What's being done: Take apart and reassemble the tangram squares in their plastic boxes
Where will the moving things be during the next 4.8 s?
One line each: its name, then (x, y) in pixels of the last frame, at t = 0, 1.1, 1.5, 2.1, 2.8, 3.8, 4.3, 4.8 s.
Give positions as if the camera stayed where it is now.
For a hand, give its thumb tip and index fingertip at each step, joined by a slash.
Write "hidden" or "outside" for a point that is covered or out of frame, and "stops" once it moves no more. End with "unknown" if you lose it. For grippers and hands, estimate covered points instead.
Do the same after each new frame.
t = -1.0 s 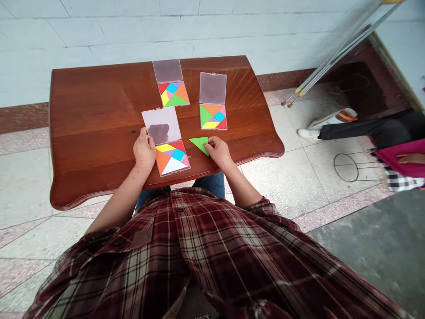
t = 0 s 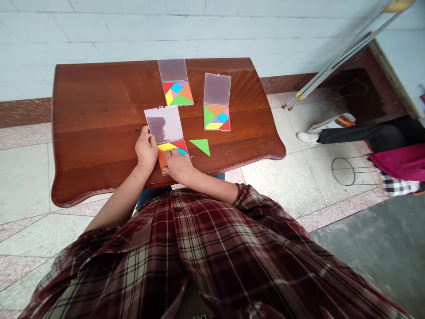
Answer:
large orange triangle: (163, 159) (188, 142) (204, 144) stops
small blue square: (182, 152) (182, 152) (182, 152) (177, 153) (205, 141) stops
yellow parallelogram: (167, 147) (167, 147) (167, 147) (167, 147) (167, 147) (168, 153) (194, 138) (205, 137)
right hand: (163, 168)/(166, 156) (193, 140)/(197, 141) (208, 138)/(205, 134) (184, 157)/(185, 151) (213, 137)/(209, 137) (175, 156)/(172, 150) (198, 138)/(199, 137) (187, 163)/(180, 158)

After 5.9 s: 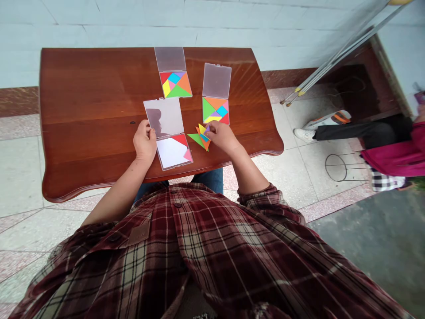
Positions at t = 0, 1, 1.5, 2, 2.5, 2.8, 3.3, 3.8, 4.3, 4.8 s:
small pink triangle: (188, 156) (208, 147) (220, 142) stops
medium red triangle: (181, 139) (181, 139) (181, 139) (179, 139) (175, 144) (173, 147) (167, 157) (164, 164) stops
right hand: (207, 134)/(205, 131) (191, 152)/(187, 150) (222, 142)/(219, 139) (184, 143)/(180, 134) (185, 139)/(180, 133) (181, 146)/(174, 142) (168, 162)/(166, 152) (169, 165)/(165, 160) (219, 135)/(215, 131) (203, 142)/(209, 126)

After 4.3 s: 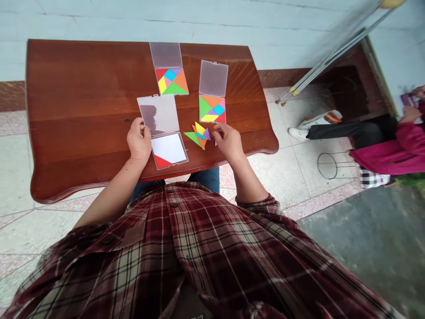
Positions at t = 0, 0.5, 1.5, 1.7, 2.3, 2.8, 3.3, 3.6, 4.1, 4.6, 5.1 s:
large green triangle: (193, 137) (193, 137) (193, 137) (193, 137) (194, 140) (183, 139) (175, 137) (175, 134) (168, 141) stops
large orange triangle: (201, 140) (201, 140) (201, 128) (200, 128) hidden hidden (209, 135) stops
right hand: (216, 133)/(211, 130) (200, 140)/(205, 125) (195, 145)/(197, 133) (195, 144)/(197, 132) (195, 148)/(196, 135) (188, 138)/(187, 138) (181, 136)/(182, 136) (180, 134)/(184, 134) (173, 144)/(171, 147) stops

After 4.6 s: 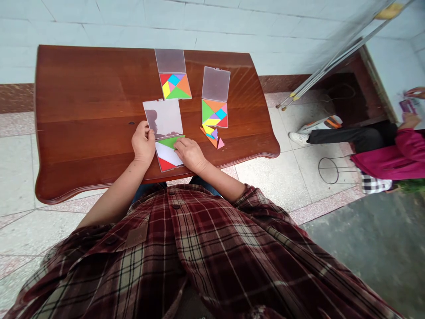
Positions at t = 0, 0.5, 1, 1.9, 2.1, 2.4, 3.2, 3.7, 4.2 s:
large orange triangle: (211, 138) (211, 138) (211, 138) (211, 138) (211, 138) (210, 135) (200, 130) stops
right hand: (175, 150)/(174, 149) (174, 149)/(171, 150) (192, 139)/(187, 142) (225, 137)/(224, 134) (224, 138)/(222, 135) (210, 141)/(213, 129) (205, 138)/(206, 126) (204, 142)/(205, 130) (205, 143)/(204, 129)

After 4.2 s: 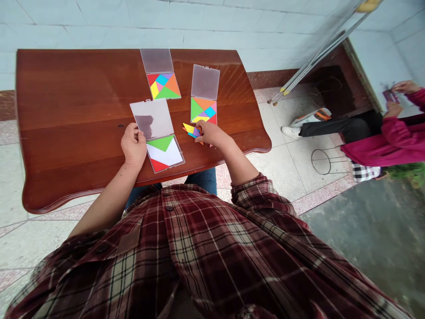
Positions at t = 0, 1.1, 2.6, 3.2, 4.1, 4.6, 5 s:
large orange triangle: (191, 132) (201, 142) (180, 145) (176, 144) (174, 148) stops
yellow parallelogram: (189, 128) (189, 128) (189, 128) (189, 128) (189, 128) (189, 128) (188, 137)
right hand: (197, 142)/(195, 128) (197, 144)/(198, 129) (189, 146)/(182, 137) (181, 149)/(178, 145) (189, 143)/(186, 142) (211, 140)/(208, 137) (193, 140)/(188, 134)

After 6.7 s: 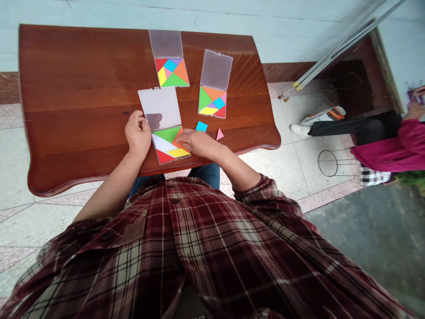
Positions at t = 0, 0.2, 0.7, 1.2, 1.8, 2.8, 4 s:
small blue square: (201, 128) (201, 128) (201, 128) (201, 128) (201, 128) (200, 126) (165, 146)
right hand: (183, 144)/(177, 146) (180, 151)/(175, 153) (186, 152)/(179, 152) (186, 154)/(179, 153) (184, 154)/(177, 154) (201, 132)/(203, 124) (171, 142)/(169, 140)

